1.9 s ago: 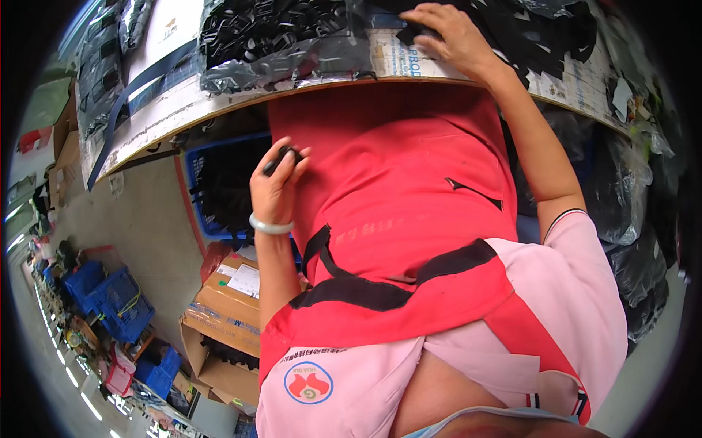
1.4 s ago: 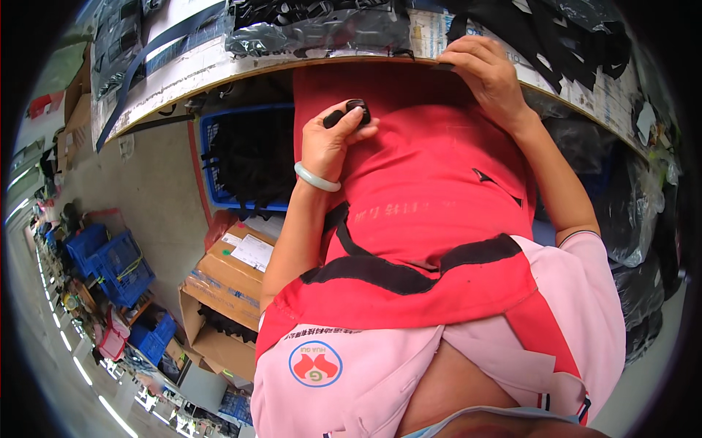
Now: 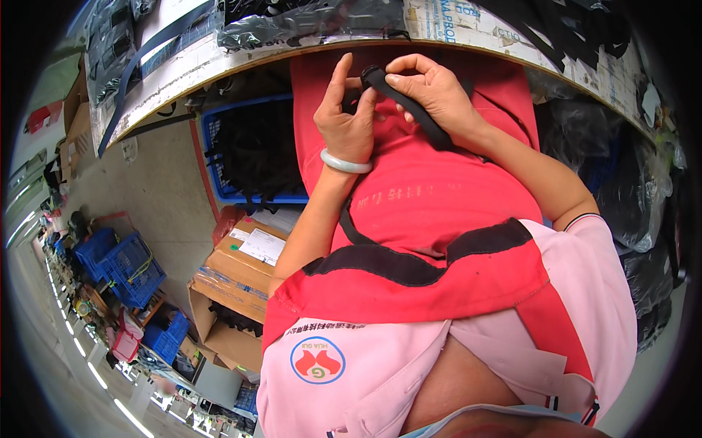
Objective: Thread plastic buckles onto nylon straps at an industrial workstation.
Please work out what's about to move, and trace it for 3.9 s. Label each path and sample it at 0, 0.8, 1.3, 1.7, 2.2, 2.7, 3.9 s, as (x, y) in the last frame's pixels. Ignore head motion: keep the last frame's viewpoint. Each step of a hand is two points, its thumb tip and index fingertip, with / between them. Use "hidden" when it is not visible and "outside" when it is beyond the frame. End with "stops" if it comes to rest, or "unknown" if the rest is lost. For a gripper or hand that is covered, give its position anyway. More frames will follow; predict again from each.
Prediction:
black nylon strap: (419, 114) (402, 100) (395, 116) (302, 148) hidden hidden hidden
black nylon strap: hidden hidden hidden hidden hidden outside (400, 97)
black plastic buckle: (371, 76) (373, 80) (393, 95) (241, 192) hidden hidden hidden
black plastic buckle: hidden hidden hidden hidden (295, 122) (343, 88) (366, 112)
left hand: (375, 90)/(358, 61) (369, 80)/(374, 76) (379, 94)/(385, 86) (228, 189)/(236, 185) (298, 119)/(294, 105) (332, 87)/(342, 79) (353, 105)/(364, 85)
right hand: (394, 73)/(390, 76) (397, 84)/(399, 79) (400, 87)/(406, 100) (446, 6)/(448, 4) outside outside (393, 86)/(391, 96)

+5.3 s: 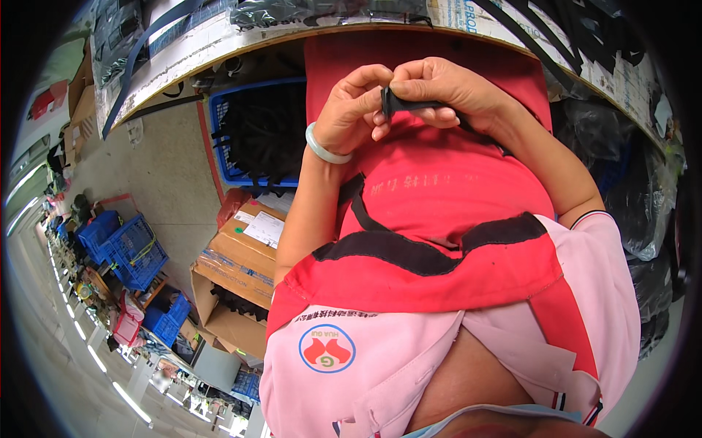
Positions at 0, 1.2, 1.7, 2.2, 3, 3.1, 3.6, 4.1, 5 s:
black nylon strap: (422, 106) (400, 83) (347, 112) hidden hidden hidden hidden hidden hidden
black nylon strap: hidden hidden hidden hidden (499, 7) (499, 7) (499, 7) (499, 7) outside
black plastic buckle: (387, 103) (391, 68) (296, 141) hidden hidden hidden hidden hidden hidden
black plastic buckle: hidden hidden hidden hidden hidden hidden outside (407, 5) (381, 13)
handful of black plastic buckles: hidden hidden hidden hidden outside outside (345, 14) (368, 46) (376, 55)
left hand: (375, 91)/(388, 73) (388, 82)/(387, 68) (288, 147)/(292, 135) (293, 69)/(283, 53) outside outside outside (362, 5)/(385, 5) (367, 20)/(395, 23)
right hand: (397, 90)/(402, 102) (404, 58)/(401, 58) (401, 38)/(405, 47) (405, 94)/(405, 91) (418, 96)/(415, 90) (422, 98)/(418, 92) outside outside/(423, 5) outside

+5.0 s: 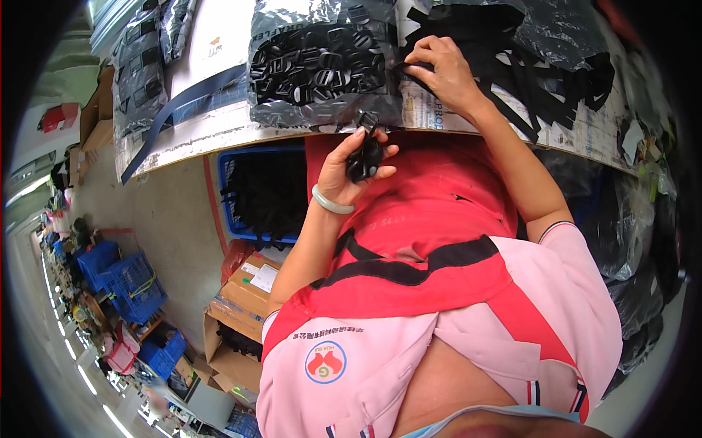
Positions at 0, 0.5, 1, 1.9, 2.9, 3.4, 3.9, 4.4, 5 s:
black nylon strap: (422, 79) (399, 139) (418, 148) (403, 142) (391, 155) (390, 181) (382, 175) (386, 176) hidden
black plastic buckle: (367, 123) (378, 127) (370, 118) (375, 120) (380, 136) (385, 163) (377, 161) (383, 170) hidden
handful of black plastic buckles: (363, 159) (367, 162) (364, 164) (360, 149) (354, 157) (358, 177) (352, 176) (355, 184) (243, 230)
left hand: (357, 130)/(378, 131) (386, 140)/(385, 140) (371, 128)/(371, 123) (378, 136)/(372, 129) (376, 143)/(374, 136) (378, 169)/(379, 162) (370, 167)/(372, 160) (372, 177)/(376, 171) (232, 213)/(231, 205)
right hand: (412, 66)/(413, 56) (390, 118)/(388, 122) (390, 127)/(395, 135) (390, 116)/(381, 115) (389, 141)/(393, 137) (394, 185)/(388, 166) (390, 178)/(390, 164) (391, 156)/(393, 166) (410, 174)/(404, 160)

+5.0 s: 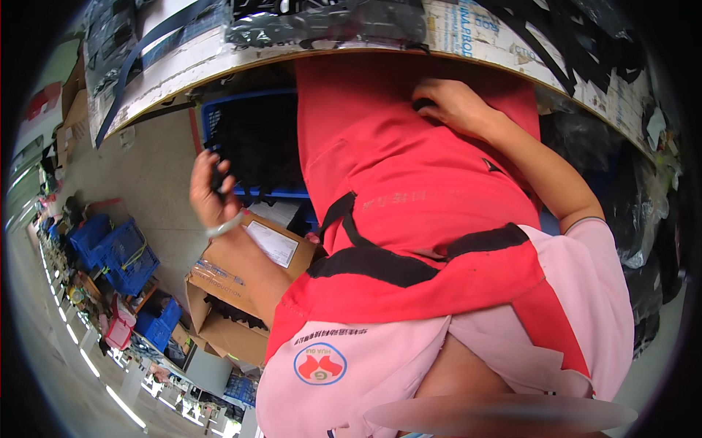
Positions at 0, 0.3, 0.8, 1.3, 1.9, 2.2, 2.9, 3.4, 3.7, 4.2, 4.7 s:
black nylon strap: hidden hidden hidden (455, 104) (449, 112) (445, 112) (420, 103) (403, 125) (331, 138) (348, 141) hidden
black plastic buckle: (422, 104) (411, 96) (412, 95) (400, 69) (403, 69) (405, 80) (400, 76) (398, 102) (322, 123) (346, 129) hidden
handful of black plastic buckles: (218, 181) (358, 145) (390, 131) (386, 120) (379, 108) (379, 117) (383, 112) (373, 133) (307, 162) (325, 168) (309, 161)
left hand: (204, 160)/(204, 151) (367, 108)/(380, 108) (403, 98)/(411, 115) (396, 82)/(406, 80) (401, 91)/(402, 75) (395, 97)/(400, 81) (392, 78)/(393, 71) (388, 106)/(394, 99) (315, 129)/(315, 120) (333, 139)/(335, 132) (310, 129)/(314, 125)
right hand: (424, 114)/(417, 97) (424, 99)/(409, 92) (472, 28)/outside (451, 83)/(440, 73) (426, 65)/(418, 80) (424, 75)/(410, 76) (424, 88)/(423, 82) (410, 91)/(407, 100) (367, 129)/(374, 142) (355, 113)/(358, 121) (347, 134)/(348, 138)

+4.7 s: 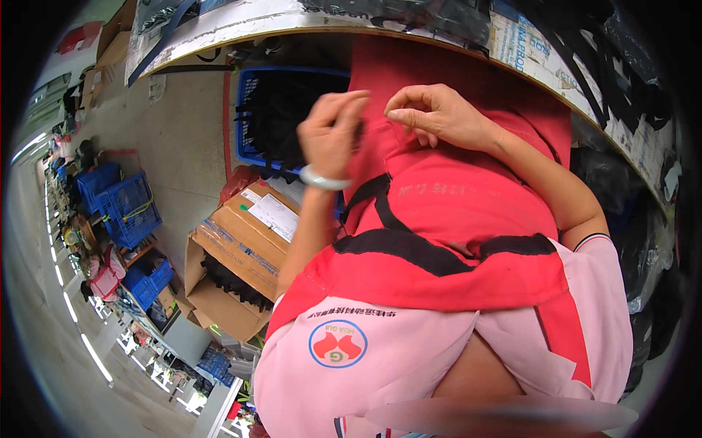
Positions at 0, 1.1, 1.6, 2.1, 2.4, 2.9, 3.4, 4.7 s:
black nylon strap: hidden hidden (578, 29) (483, 110) (487, 106) (491, 107) (485, 110) (459, 107)
black plastic buckle: hidden (459, 95) (457, 72) (451, 63) (453, 56) (458, 64) (454, 73) (449, 82)
handful of black plastic buckles: (352, 134) (431, 117) (436, 107) (440, 108) (428, 86) (426, 89) (425, 109) (429, 109)
left hand: (361, 102)/(365, 100) (451, 91)/(453, 106) (446, 73)/(455, 85) (454, 81)/(460, 74) (453, 74)/(454, 62) (448, 81)/(450, 66) (434, 75)/(448, 73) (445, 85)/(448, 79)
right hand: (397, 114)/(396, 120) (548, 37)/(540, 15) (576, 37)/(573, 19) (479, 75)/(472, 92) (481, 67)/(472, 81) (490, 59)/(473, 50) (477, 74)/(467, 63) (460, 92)/(464, 97)

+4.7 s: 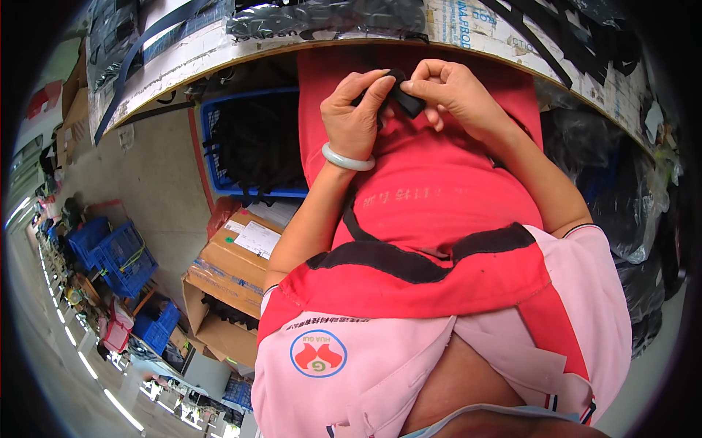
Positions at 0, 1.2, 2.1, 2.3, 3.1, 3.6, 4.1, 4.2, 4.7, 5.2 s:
black nylon strap: hidden hidden outside outside (428, 99) (429, 106) (425, 116) (422, 116) (403, 102) (391, 120)
black plastic buckle: hidden hidden (376, 88) (368, 83) (372, 68) (374, 71) (380, 74) (378, 82) (386, 78) (385, 98)
handful of black plastic buckles: (377, 112) (339, 142) (365, 120) (360, 122) (355, 99) (357, 101) (367, 122) (367, 117) (360, 105) (353, 116)
left hand: (389, 82)/(391, 75) (326, 104)/(334, 92) (370, 86)/(381, 89) (366, 87)/(373, 94) (375, 79)/(370, 71) (377, 85)/(373, 74) (378, 85)/(383, 77) (368, 80)/(380, 77) (384, 84)/(383, 78) (382, 103)/(381, 92)
right hand: (405, 86)/(413, 90) (346, 128)/(349, 132) outside outside (403, 70)/(401, 84) (397, 68)/(393, 76) (397, 63)/(389, 66) (392, 78)/(385, 72) (401, 86)/(409, 87) (401, 90)/(402, 101)

